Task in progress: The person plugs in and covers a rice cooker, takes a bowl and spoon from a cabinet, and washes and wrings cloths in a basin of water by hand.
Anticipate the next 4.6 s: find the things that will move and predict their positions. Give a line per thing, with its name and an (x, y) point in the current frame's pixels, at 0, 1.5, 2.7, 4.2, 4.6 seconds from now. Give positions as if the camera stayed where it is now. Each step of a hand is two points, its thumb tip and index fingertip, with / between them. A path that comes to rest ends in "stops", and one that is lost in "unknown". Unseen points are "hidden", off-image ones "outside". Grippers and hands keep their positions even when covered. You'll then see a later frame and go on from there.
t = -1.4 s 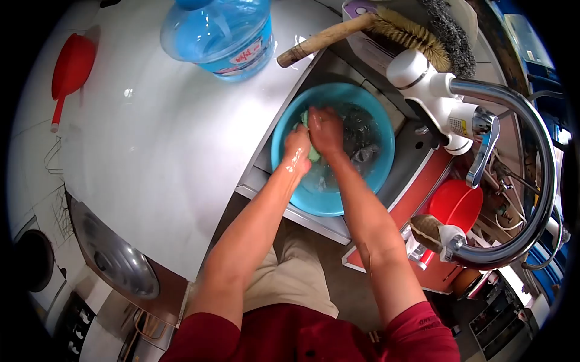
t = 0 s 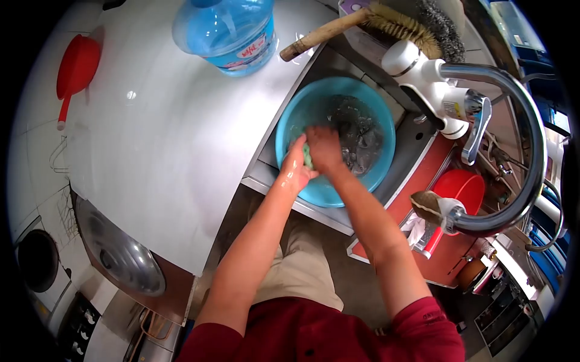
green cloth: (307, 156) (305, 140) (314, 154) (302, 136) (321, 175)
left hand: (304, 137)/(310, 140) (326, 154)/(306, 144) (321, 148)/(297, 140) (322, 147)/(308, 147) (343, 124)/(345, 137)
right hand: (305, 141)/(313, 131) (311, 166)/(318, 154) (322, 179)/(331, 165) (313, 171)/(318, 155) (321, 200)/(326, 187)

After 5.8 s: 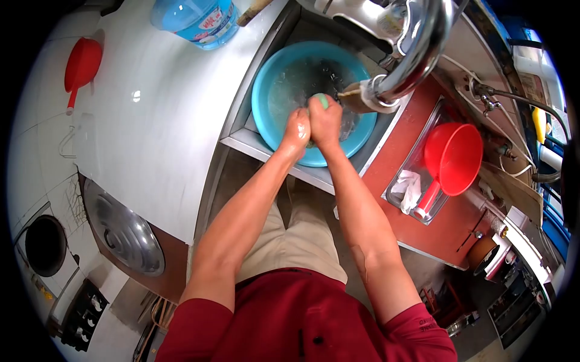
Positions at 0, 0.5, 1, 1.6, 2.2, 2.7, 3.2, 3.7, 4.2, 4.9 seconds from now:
green cloth: (320, 103) (181, 112) stops
thin beige cloth: hidden hidden (311, 118) (315, 112) (309, 75) (313, 116) (288, 120) (311, 124) (305, 120) (305, 114)
left hand: (304, 106)/(315, 112) (151, 110)/(159, 110) (291, 112)/(278, 103) (301, 94)/(299, 100) (299, 58)/(290, 68) (303, 113)/(289, 105) (304, 88)/(318, 98) (310, 108)/(316, 111) (311, 119)/(309, 121) (312, 108)/(323, 116)
right hand: (310, 98)/(310, 103) (317, 108)/(321, 78) (327, 116)/(334, 116) (328, 135)/(339, 119) (309, 102)/(313, 89) (286, 126)/(292, 117) (276, 135)/(283, 132) (310, 112)/(317, 111) (308, 127)/(315, 120) (314, 112)/(313, 113)

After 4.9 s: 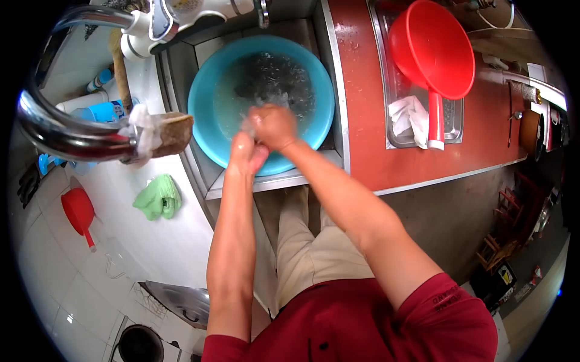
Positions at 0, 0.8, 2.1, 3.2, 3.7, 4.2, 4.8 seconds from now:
thin beige cloth: (250, 127) (241, 132) (250, 133) (246, 144) (222, 127) hidden hidden
left hand: (251, 117)/(269, 114) (231, 110)/(260, 111) (231, 115)/(257, 116) (240, 131)/(246, 135) (228, 106)/(251, 104) (243, 109)/(257, 110) (227, 113)/(246, 118)
right hand: (255, 119)/(258, 119) (221, 178)/(228, 171) (227, 171)/(222, 163) (253, 149)/(256, 140) (212, 156)/(225, 151) (241, 122)/(249, 128) (224, 113)/(230, 124)

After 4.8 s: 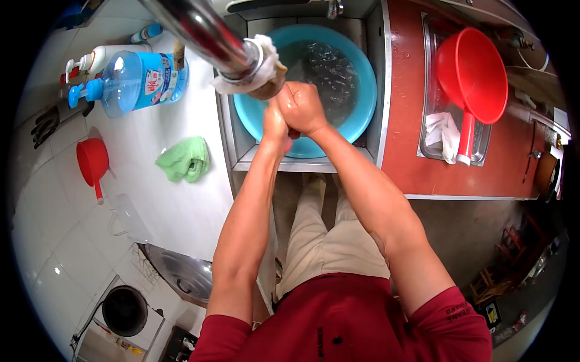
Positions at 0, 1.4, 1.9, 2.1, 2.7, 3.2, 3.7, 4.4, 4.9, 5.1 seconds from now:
dark gray cloth: (327, 74) (327, 74) (327, 74) (327, 74) (311, 92) (296, 108) (296, 96) (300, 98) (298, 100) (297, 93)
left hand: (278, 89)/(295, 98) (254, 88)/(280, 81) (281, 99)/(293, 109) (275, 102)/(288, 109) (214, 118)/(196, 108) (288, 101)/(298, 95) (289, 109)/(286, 100) (297, 88)/(304, 98) (296, 98)/(295, 94) (290, 109)/(277, 99)
right hand: (279, 87)/(281, 99) (255, 118)/(261, 117) (286, 107)/(288, 113) (279, 111)/(283, 115) (318, 105)/(317, 91) (271, 131)/(282, 123) (308, 87)/(308, 82) (274, 124)/(280, 122) (304, 84)/(309, 78) (321, 81)/(328, 65)

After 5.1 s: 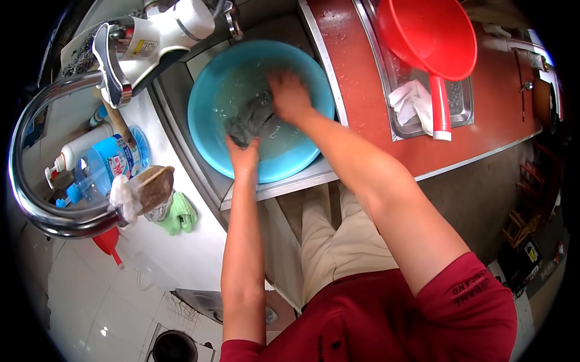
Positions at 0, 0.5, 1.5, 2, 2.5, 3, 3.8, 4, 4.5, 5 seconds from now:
dark gray cloth: (251, 119) (249, 130) (241, 122) (243, 122) (254, 122) (260, 122) (263, 121) (255, 128) (259, 134) (249, 124)
left hand: (251, 136)/(237, 129) (234, 111)/(248, 113) (242, 120)/(250, 122) (229, 108)/(245, 106) (239, 123)/(247, 126) (244, 121)/(246, 125) (244, 122)/(244, 121) (241, 122)/(237, 124) (235, 119)/(253, 120) (236, 112)/(246, 114)
right hand: (270, 97)/(271, 78) (225, 181)/(228, 176) (251, 134)/(251, 114) (221, 158)/(228, 152) (263, 95)/(269, 78) (270, 99)/(271, 96) (255, 89)/(248, 76) (269, 121)/(257, 105) (237, 176)/(237, 165) (232, 127)/(239, 125)

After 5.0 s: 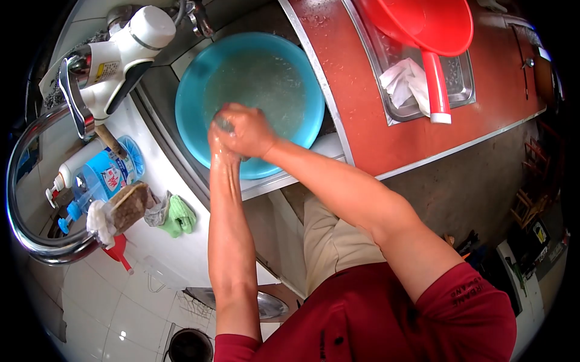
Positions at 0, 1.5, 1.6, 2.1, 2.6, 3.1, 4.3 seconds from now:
dark gray cloth: (224, 125) (253, 126) (252, 118) (241, 133) (223, 130) (248, 108) (251, 111)
left hand: (221, 110)/(232, 110) (241, 114)/(250, 115) (244, 113)/(243, 112) (227, 114)/(254, 110) (219, 110)/(235, 103) (235, 126)/(237, 123) (253, 129)/(245, 121)
right hand: (216, 127)/(224, 123) (233, 106)/(241, 100) (243, 99)/(248, 90) (239, 170)/(239, 155) (212, 147)/(225, 141) (260, 94)/(261, 85) (258, 87)/(250, 78)

